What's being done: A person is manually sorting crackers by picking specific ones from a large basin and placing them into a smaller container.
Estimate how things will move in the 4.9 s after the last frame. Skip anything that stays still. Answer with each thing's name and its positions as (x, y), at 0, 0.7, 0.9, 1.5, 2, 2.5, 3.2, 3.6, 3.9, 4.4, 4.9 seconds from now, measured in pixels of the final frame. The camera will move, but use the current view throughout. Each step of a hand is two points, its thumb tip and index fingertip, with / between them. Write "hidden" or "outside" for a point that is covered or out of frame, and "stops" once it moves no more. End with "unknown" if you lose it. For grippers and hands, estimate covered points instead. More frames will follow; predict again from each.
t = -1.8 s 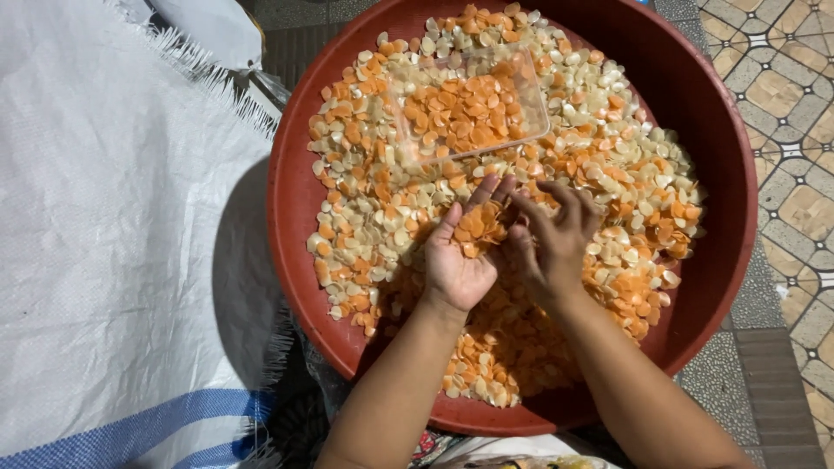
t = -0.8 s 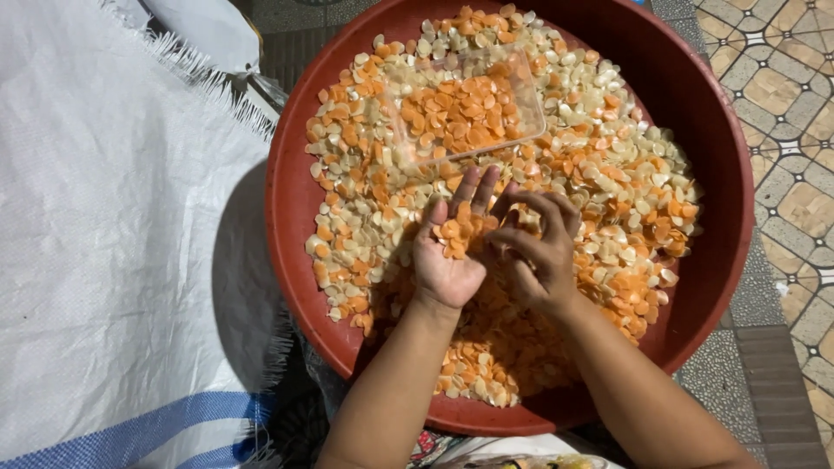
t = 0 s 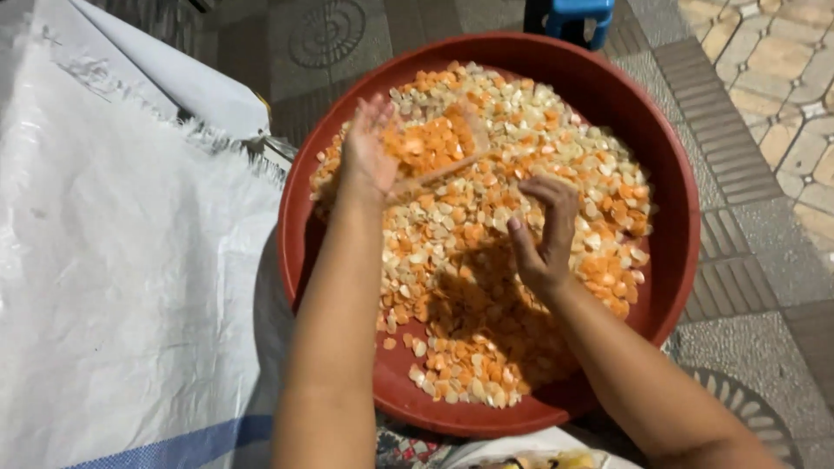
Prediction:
left hand: (359, 108)/(378, 100) (387, 133)/(401, 129) (417, 158)/(416, 151) (414, 167)/(415, 162) (414, 170)/(415, 166) (419, 173)/(419, 168) (393, 146)/(398, 149) (375, 166)/(370, 160) (337, 185)/(316, 155) (390, 204)/(397, 198) (352, 216)/(358, 210)
right hand: (511, 219)/(517, 189) (501, 220)/(523, 180) (503, 219)/(527, 182) (504, 220)/(528, 183) (505, 219)/(527, 182) (504, 219)/(528, 182) (502, 222)/(522, 183) (500, 221)/(521, 183) (462, 261)/(469, 215) (452, 320)/(438, 287) (520, 229)/(505, 207)

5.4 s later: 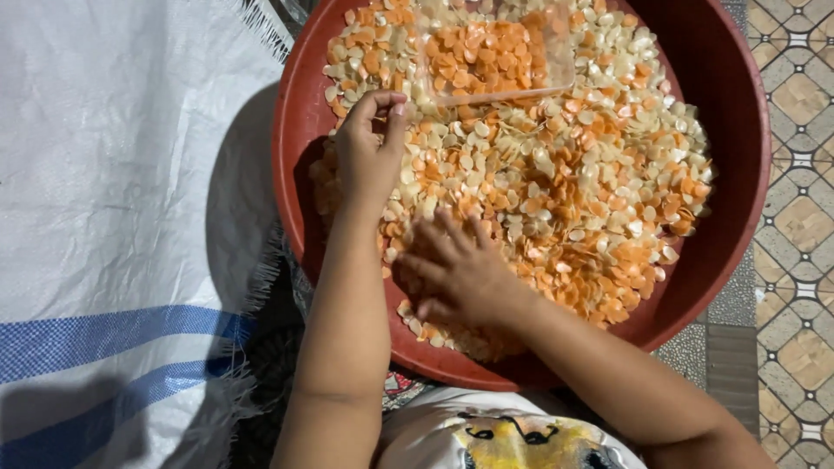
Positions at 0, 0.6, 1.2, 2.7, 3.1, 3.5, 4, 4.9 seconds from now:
handful of mostly orange crackers: hidden hidden (535, 195) (488, 171) (487, 176) (485, 177) (477, 163) (496, 181)
left hand: (404, 109)/(406, 103) (423, 105)/(433, 102) (539, 158)/(558, 159) (471, 136)/(507, 112) (471, 137)/(508, 115) (471, 137)/(510, 111) (453, 129)/(488, 101) (488, 138)/(515, 145)
right hand: (412, 312)/(396, 251) (436, 256)/(445, 249) (526, 165)/(531, 160) (514, 176)/(520, 158) (535, 156)/(535, 152) (546, 140)/(549, 138) (511, 165)/(511, 149) (492, 170)/(502, 157)

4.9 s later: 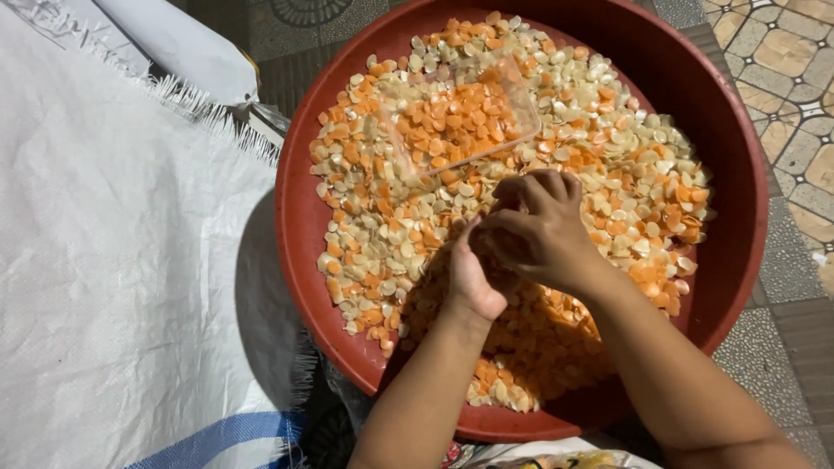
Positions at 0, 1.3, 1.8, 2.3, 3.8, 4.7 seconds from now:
handful of mostly orange crackers: (495, 248) (491, 243) (492, 246) (492, 247) (495, 252) (472, 241)
left hand: (477, 210)/(504, 211) (473, 208)/(504, 186) (469, 213)/(503, 186) (471, 214)/(502, 185) (477, 221)/(507, 212) (441, 207)/(477, 175)
right hand: (488, 240)/(494, 226) (515, 216)/(512, 212) (509, 220)/(515, 207) (506, 216)/(512, 212) (507, 224)/(499, 216) (525, 218)/(516, 193)

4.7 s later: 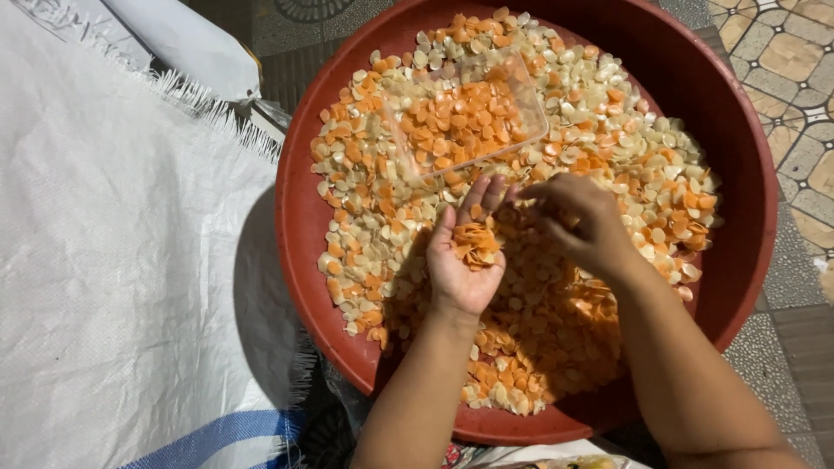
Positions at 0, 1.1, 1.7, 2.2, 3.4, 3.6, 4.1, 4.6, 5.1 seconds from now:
handful of mostly orange crackers: (476, 244) (475, 237) (488, 235) (490, 245) (493, 250) (495, 250) (489, 247) (489, 248) (481, 242)
left hand: (445, 209)/(482, 176) (454, 209)/(488, 183) (463, 214)/(495, 190) (459, 212)/(494, 190) (461, 210)/(495, 189) (461, 209)/(497, 189) (456, 207)/(494, 185) (456, 208)/(493, 187) (450, 207)/(486, 181)
right hand: (530, 221)/(521, 195) (496, 236)/(480, 217) (488, 226)/(486, 215) (513, 131)/(518, 131) (492, 248)/(489, 226) (496, 234)/(491, 226) (503, 203)/(494, 196) (512, 137)/(509, 107) (494, 230)/(491, 221)

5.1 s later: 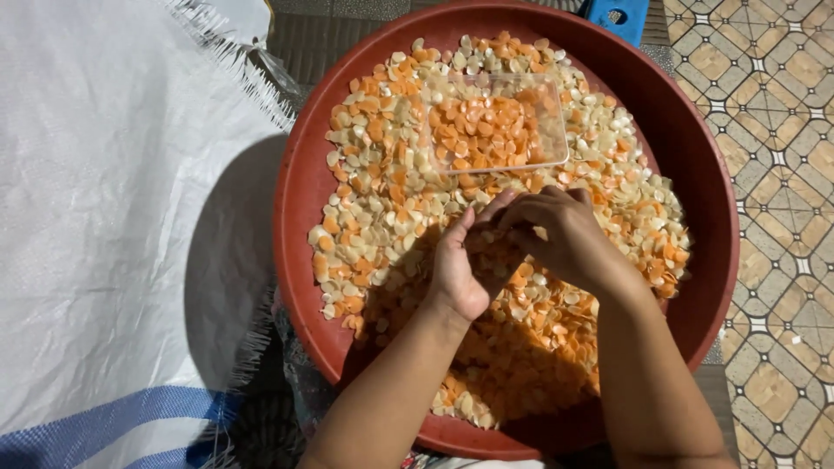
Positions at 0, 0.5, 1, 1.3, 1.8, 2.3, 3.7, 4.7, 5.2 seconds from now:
handful of mostly orange crackers: (489, 248) (490, 255) (486, 251) (486, 250) (474, 243) (465, 235) (465, 229) (458, 228) (452, 231)
left hand: (467, 207)/(506, 190) (469, 215)/(507, 200) (471, 199)/(509, 185) (469, 200)/(500, 196) (450, 200)/(491, 175) (438, 198)/(481, 170) (432, 191)/(475, 164) (424, 190)/(461, 161) (426, 193)/(457, 163)
right hand: (507, 239)/(505, 230) (517, 205)/(519, 181) (493, 243)/(486, 230) (493, 230)/(489, 227) (535, 222)/(532, 210) (489, 262)/(482, 251) (498, 260)/(496, 249) (529, 233)/(518, 235) (481, 254)/(474, 248)

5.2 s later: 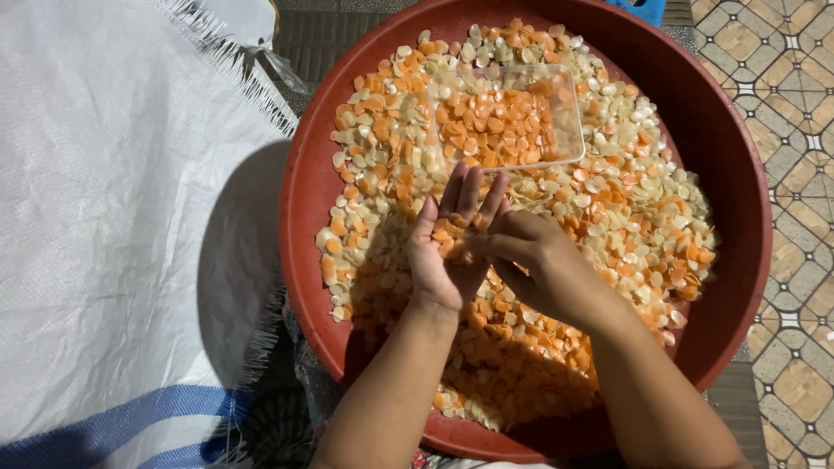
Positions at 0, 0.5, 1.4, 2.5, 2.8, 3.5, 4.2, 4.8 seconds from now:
handful of mostly orange crackers: (457, 237) (460, 236) (466, 236) (472, 239) (469, 240) (475, 181) (507, 133) hidden
left hand: (429, 197)/(461, 166) (433, 197)/(469, 167) (441, 199)/(482, 169) (448, 199)/(491, 172) (447, 200)/(482, 174) (450, 125)/(489, 90) (466, 31)/(497, 37) (518, 126)/(545, 114)
right hand: (487, 262)/(479, 255) (490, 243)/(488, 231) (494, 242)/(491, 237) (495, 239)/(498, 230) (571, 198)/(571, 180) (576, 211)/(561, 185) (561, 215)/(546, 185) (564, 214)/(546, 181)

